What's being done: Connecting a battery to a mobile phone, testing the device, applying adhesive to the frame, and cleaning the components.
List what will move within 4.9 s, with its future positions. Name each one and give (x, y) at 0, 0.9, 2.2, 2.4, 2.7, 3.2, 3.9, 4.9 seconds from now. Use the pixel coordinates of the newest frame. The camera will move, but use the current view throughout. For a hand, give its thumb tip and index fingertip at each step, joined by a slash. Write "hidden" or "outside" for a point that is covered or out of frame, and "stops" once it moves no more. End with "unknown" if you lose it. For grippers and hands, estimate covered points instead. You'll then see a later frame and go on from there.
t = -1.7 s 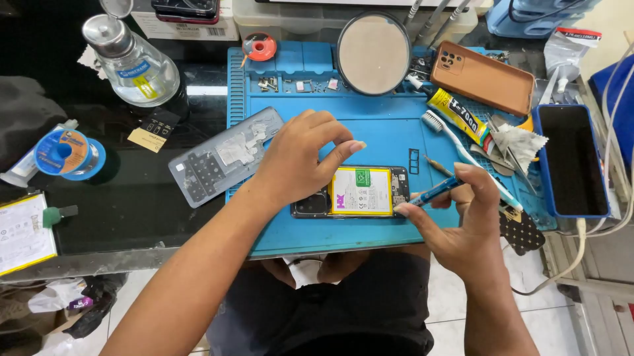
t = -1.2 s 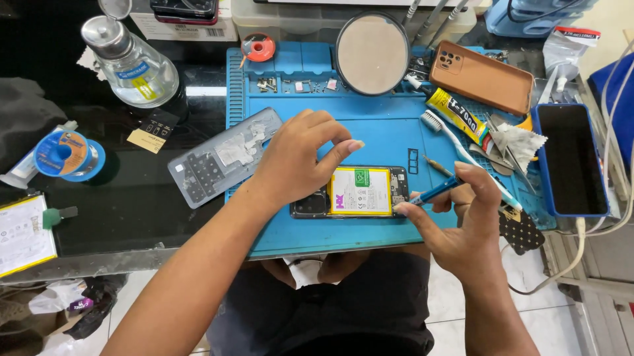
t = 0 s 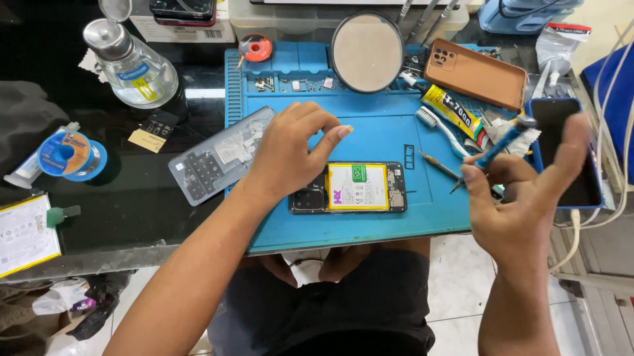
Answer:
blue precision screwdriver: (495, 151) (424, 175) hidden hidden hidden hidden (391, 156) (391, 156)
grey phone back cover: (227, 155) (213, 167) (233, 149) stops
left hand: (346, 131)/(336, 134) (280, 82)/(280, 85) (325, 164)/(324, 170) (332, 170)/(337, 165) (335, 184)/(341, 174) (335, 183)/(342, 174) (341, 179)/(349, 178) (341, 182)/(350, 177)
right hand: (471, 166)/(575, 120) (431, 185)/(431, 156) (365, 203)/(363, 163) (366, 204)/(365, 161) (377, 206)/(367, 171) (346, 218)/(338, 171) (359, 175)/(348, 172) (365, 182)/(346, 177)

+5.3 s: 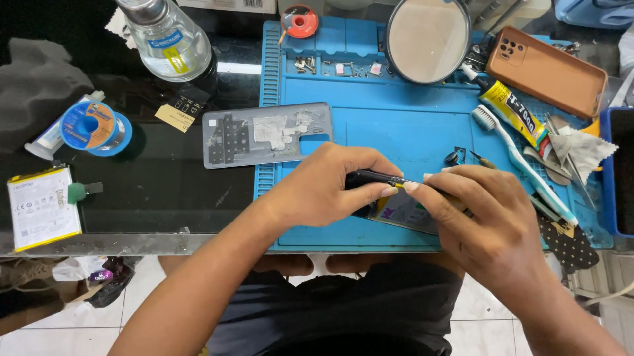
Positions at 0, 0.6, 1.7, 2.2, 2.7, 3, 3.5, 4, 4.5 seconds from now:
right hand: (435, 196)/(413, 190) (429, 197)/(412, 187) (438, 190)/(419, 186) (438, 191)/(416, 188) (421, 183)/(400, 187) (411, 182)/(400, 184) (436, 190)/(412, 187) (402, 182)/(405, 190) (416, 189)/(415, 193)

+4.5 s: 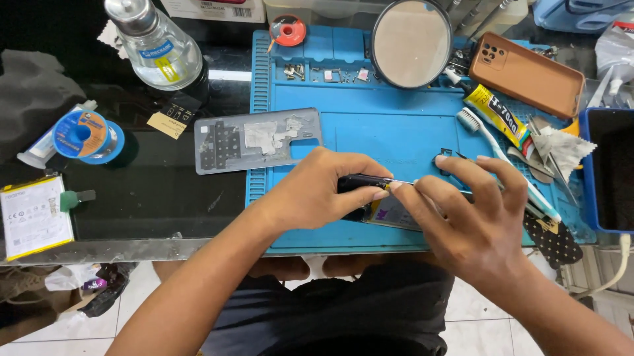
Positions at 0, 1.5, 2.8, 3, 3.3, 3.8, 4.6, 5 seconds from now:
opened phone with exposed battery: (395, 203) (410, 208) (411, 209) (410, 209) (404, 207) (410, 206) (426, 210) (417, 207)
left hand: (381, 192)/(391, 181) (384, 200)/(393, 184) (380, 193)/(398, 187) (383, 193)/(398, 187) (374, 192)/(400, 191) (385, 190)/(402, 185) (433, 190)/(402, 194) (404, 181)/(413, 188)
right hand: (403, 187)/(402, 191) (441, 241)/(427, 196) (447, 242)/(448, 200) (442, 241)/(447, 200) (390, 240)/(385, 185) (450, 214)/(459, 185) (448, 205)/(454, 184) (449, 207)/(457, 185)

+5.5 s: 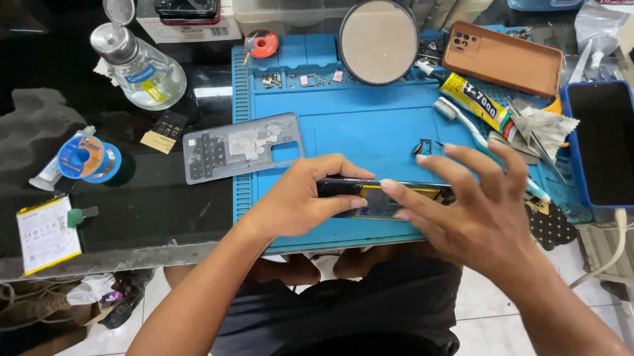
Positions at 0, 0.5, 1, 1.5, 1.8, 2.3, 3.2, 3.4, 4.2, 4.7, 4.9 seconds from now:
left hand: (364, 202)/(372, 181) (364, 202)/(371, 181) (365, 202)/(374, 185) (367, 205)/(375, 186) (366, 204)/(375, 184) (366, 203)/(373, 184) (335, 168)/(325, 170) (343, 170)/(336, 156) (341, 166)/(344, 165) (347, 172)/(345, 169) (348, 172)/(345, 169)
right hand: (396, 210)/(389, 185) (408, 220)/(402, 185) (410, 231)/(408, 187) (401, 184)/(392, 181) (384, 191)/(391, 187) (402, 246)/(413, 247) (399, 203)/(400, 169) (397, 197)/(398, 163) (380, 230)/(380, 210) (382, 231)/(378, 223) (381, 239)/(379, 226)

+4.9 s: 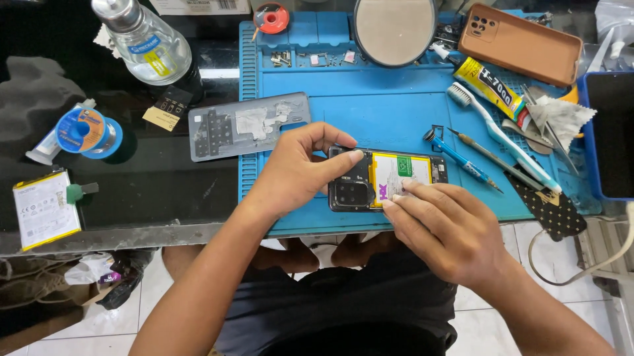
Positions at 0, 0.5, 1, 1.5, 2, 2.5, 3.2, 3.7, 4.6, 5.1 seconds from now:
opened phone with exposed battery: (387, 181) (388, 180) (396, 178) (401, 188) (402, 207) (400, 218) (400, 221) (401, 234) (387, 227) (343, 206)
left hand: (358, 154)/(355, 152) (361, 154)/(357, 151) (357, 150)/(367, 160) (373, 184)/(369, 163) (374, 213)/(372, 188) (369, 210)/(384, 211) (366, 214)/(385, 212) (353, 221)/(379, 231) (340, 236)/(358, 236) (280, 174)/(319, 135)
right hand: (391, 223)/(390, 209) (378, 219)/(388, 195) (411, 204)/(412, 193) (445, 196)/(437, 173) (439, 221)/(431, 204) (443, 223)/(430, 216) (449, 238)/(434, 228) (446, 238)/(451, 237) (415, 254)/(419, 237) (348, 274)/(354, 244)

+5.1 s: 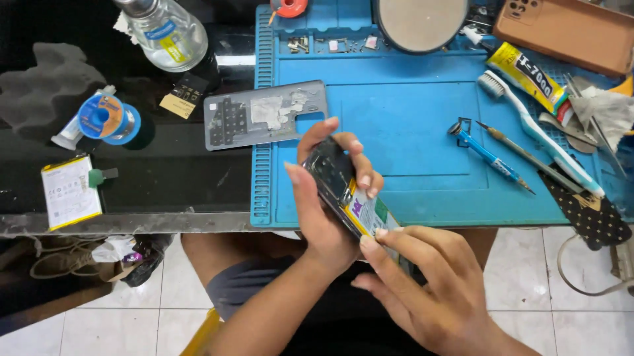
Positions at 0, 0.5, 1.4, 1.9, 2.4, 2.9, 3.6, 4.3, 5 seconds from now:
left hand: (291, 168)/(334, 129) (304, 145)/(357, 126) (303, 141)/(356, 121) (306, 137)/(359, 121) (302, 144)/(360, 128) (307, 141)/(364, 129) (307, 138)/(364, 127) (313, 139)/(371, 134) (311, 138)/(368, 130)
right hand: (359, 275)/(367, 245) (314, 304)/(336, 212) (315, 328)/(342, 238) (297, 317)/(334, 223) (304, 313)/(335, 210) (306, 317)/(334, 213) (319, 342)/(344, 239) (316, 312)/(337, 202) (325, 347)/(348, 241)

